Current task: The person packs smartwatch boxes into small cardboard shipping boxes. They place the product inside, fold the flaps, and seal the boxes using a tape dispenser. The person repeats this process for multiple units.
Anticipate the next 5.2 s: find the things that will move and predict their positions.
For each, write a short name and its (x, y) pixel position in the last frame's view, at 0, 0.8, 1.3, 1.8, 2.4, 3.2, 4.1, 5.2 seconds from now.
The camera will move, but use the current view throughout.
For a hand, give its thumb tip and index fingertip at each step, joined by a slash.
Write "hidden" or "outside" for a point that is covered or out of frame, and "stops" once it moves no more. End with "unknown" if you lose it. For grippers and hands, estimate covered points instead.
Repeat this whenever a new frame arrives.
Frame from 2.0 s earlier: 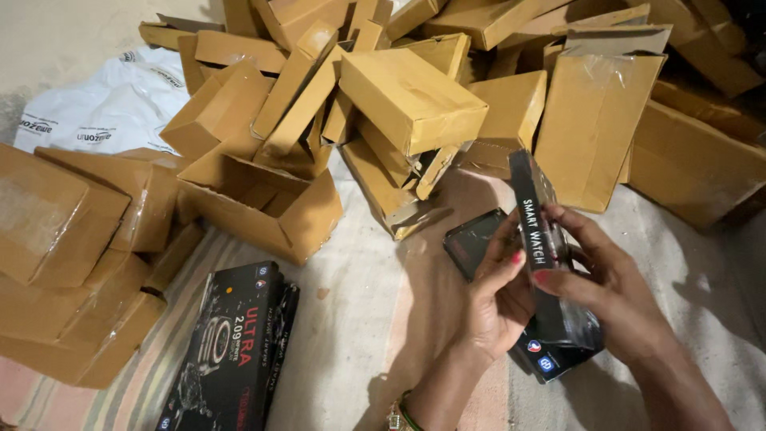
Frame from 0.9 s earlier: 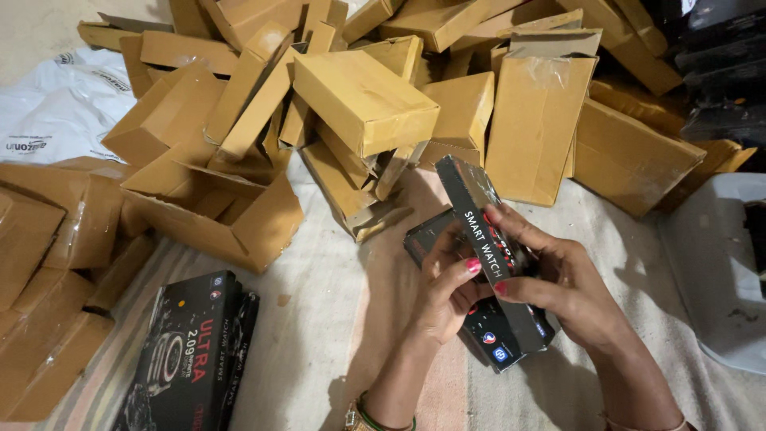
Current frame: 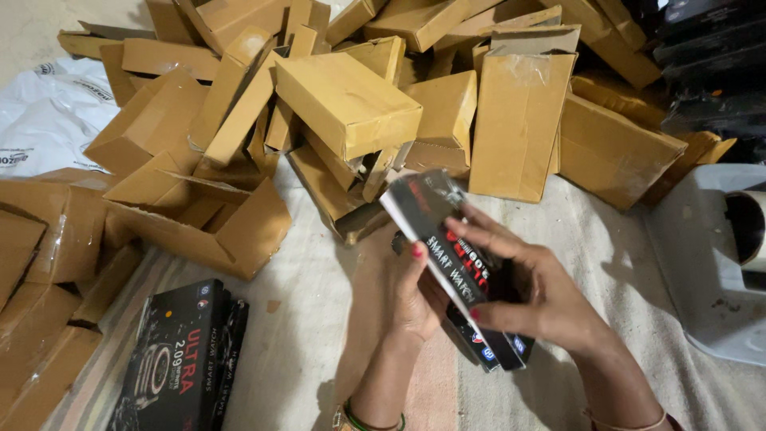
black smartwatch box: (457, 263) (454, 268) (460, 269) (487, 258) (532, 249) (538, 249) (539, 249) (487, 249)
left hand: (413, 248)/(435, 218) (414, 257)/(438, 214) (436, 290)/(430, 235) (424, 256)/(430, 223) (397, 256)/(399, 221) (400, 259)/(399, 223) (401, 261)/(399, 220) (411, 258)/(412, 219)
right hand: (474, 316)/(453, 226) (457, 294)/(494, 184) (447, 314)/(467, 186) (477, 312)/(480, 192) (643, 275)/(701, 129) (657, 270)/(692, 131) (659, 274)/(681, 137) (479, 305)/(505, 184)

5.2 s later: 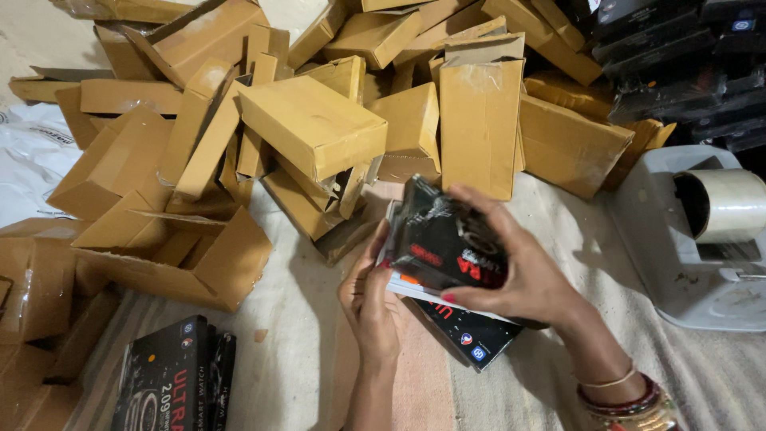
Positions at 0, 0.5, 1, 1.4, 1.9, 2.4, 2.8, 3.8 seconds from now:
left hand: (382, 266)/(380, 228) (377, 281)/(380, 224) (393, 271)/(383, 231) (389, 274)/(384, 256) (389, 268)/(394, 247) (409, 255)/(410, 226) (414, 253)/(411, 218) (400, 256)/(383, 212)
right hand: (450, 304)/(461, 186) (452, 305)/(454, 192) (455, 301)/(457, 189) (453, 293)/(464, 183) (459, 285)/(470, 174) (462, 271)/(449, 179) (471, 259)/(457, 175) (459, 288)/(444, 194)

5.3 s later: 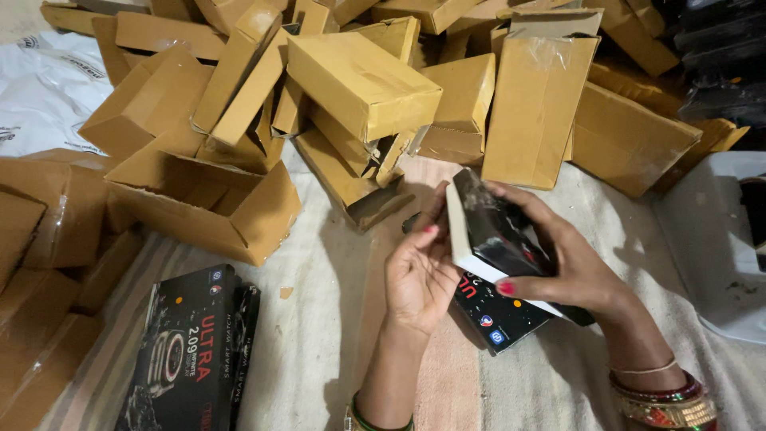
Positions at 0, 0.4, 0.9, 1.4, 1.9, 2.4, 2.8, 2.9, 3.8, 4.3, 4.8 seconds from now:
black smartwatch box: (507, 243) (508, 239) (507, 239) (499, 234) (488, 235) (487, 258) (496, 271) (502, 288) (471, 308) (464, 331) (492, 322)
left hand: (433, 232)/(442, 195) (484, 277)/(455, 175) (492, 270)/(452, 177) (492, 269)/(447, 178) (473, 259)/(441, 186) (430, 227)/(423, 205) (455, 233)/(453, 226) (456, 229)/(460, 231) (426, 276)/(439, 251) (467, 271)/(487, 258) (511, 274)/(510, 244)
right hand: (498, 296)/(489, 192) (523, 300)/(507, 186) (515, 307)/(502, 198) (500, 304)/(492, 200) (477, 298)/(474, 200) (522, 246)/(520, 241) (506, 248)/(501, 238) (510, 239)/(500, 228) (515, 320)/(497, 276) (493, 307)/(471, 247) (526, 284)/(534, 237)

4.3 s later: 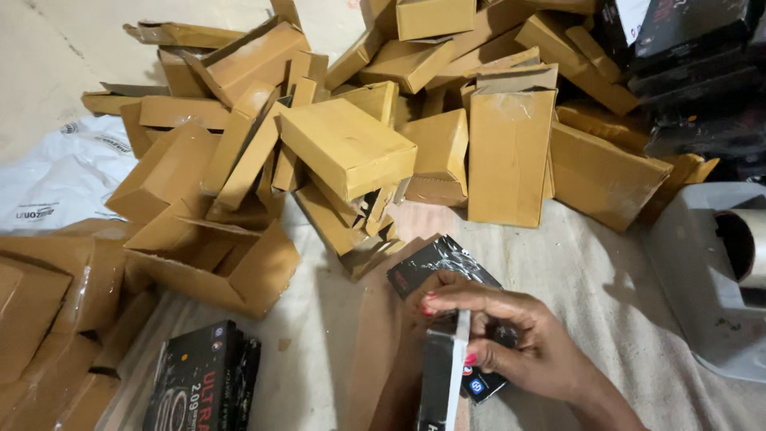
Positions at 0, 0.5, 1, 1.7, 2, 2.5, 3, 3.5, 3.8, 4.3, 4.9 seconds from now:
black smartwatch box: (440, 371) (462, 362) (474, 376) (478, 394) (465, 410) (454, 412) (444, 353) (475, 342) (481, 357) (477, 368) (495, 380)
left hand: (444, 313)/(465, 299) (472, 318)/(475, 288) (453, 349)/(449, 304) (453, 365)/(442, 305) (450, 356)/(443, 310) (425, 359)/(408, 345) (438, 291)/(422, 266) (469, 284)/(455, 251) (460, 300)/(472, 269) (464, 334)/(471, 298) (461, 323)/(466, 293)
right hand: (460, 348)/(438, 293) (494, 324)/(498, 279) (484, 365)/(466, 305) (491, 366)/(462, 307) (474, 386)/(467, 337) (464, 366)/(454, 327) (472, 300)/(457, 260) (469, 327)/(457, 276) (466, 351)/(462, 288) (466, 372)/(474, 304) (496, 364)/(476, 299)

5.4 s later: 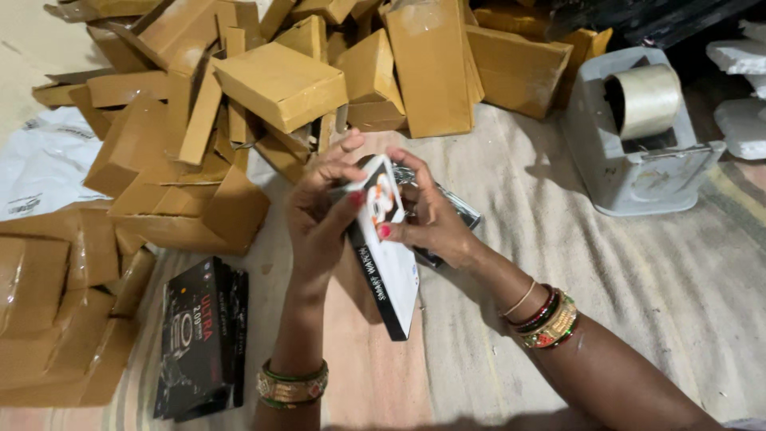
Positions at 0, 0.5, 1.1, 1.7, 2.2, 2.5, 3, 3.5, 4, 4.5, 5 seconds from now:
black smartwatch box: (385, 245) (393, 241) (358, 218) (446, 214) (441, 219) (446, 221) (442, 230) (440, 236) (451, 266) (477, 297) (482, 310)
left hand: (361, 195)/(357, 173) (366, 201)/(351, 154) (294, 201)/(271, 168) (382, 238)/(384, 224) (387, 241)/(386, 225) (383, 232)/(385, 230) (384, 227)/(390, 235) (383, 219)/(384, 223) (412, 282)/(394, 255) (425, 356)/(405, 335) (415, 331)/(406, 309)
right hand: (379, 236)/(390, 152) (382, 239)/(398, 148) (392, 258)/(386, 216) (444, 270)/(439, 196) (438, 265)/(406, 200) (427, 266)/(408, 208) (441, 278)/(406, 200) (447, 290)/(401, 212) (471, 270)/(469, 243) (471, 340)/(448, 310) (495, 343)/(465, 297)

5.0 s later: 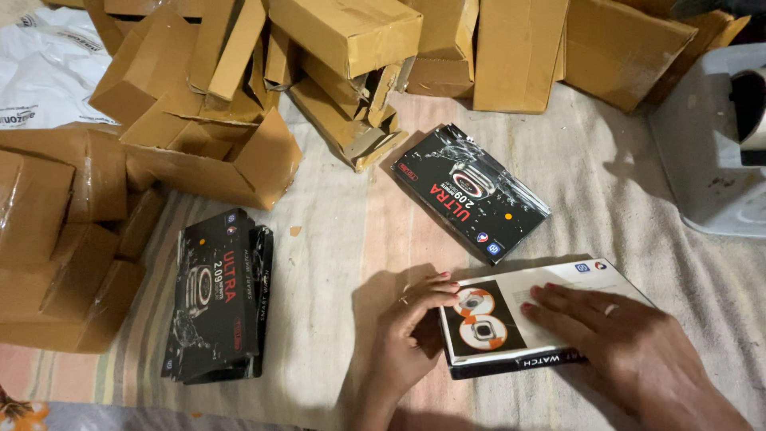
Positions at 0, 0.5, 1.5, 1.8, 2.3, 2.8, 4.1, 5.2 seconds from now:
black smartwatch box: (545, 316) (603, 228) (527, 151) (532, 136) (521, 166) (540, 158) (553, 164) (553, 165)
left hand: (458, 328)/(455, 303) (539, 251)/(526, 204) (470, 123)/(445, 95) (482, 91)/(449, 67) (507, 112)/(468, 75) (521, 130)/(476, 67) (501, 108)/(490, 82) (528, 167)/(512, 170)
right hand: (555, 354)/(527, 299) (569, 261)/(576, 257) (554, 175)/(526, 147) (564, 149)/(542, 138) (546, 175)/(528, 132) (541, 183)/(513, 140) (569, 218)/(530, 157) (538, 223)/(547, 162)

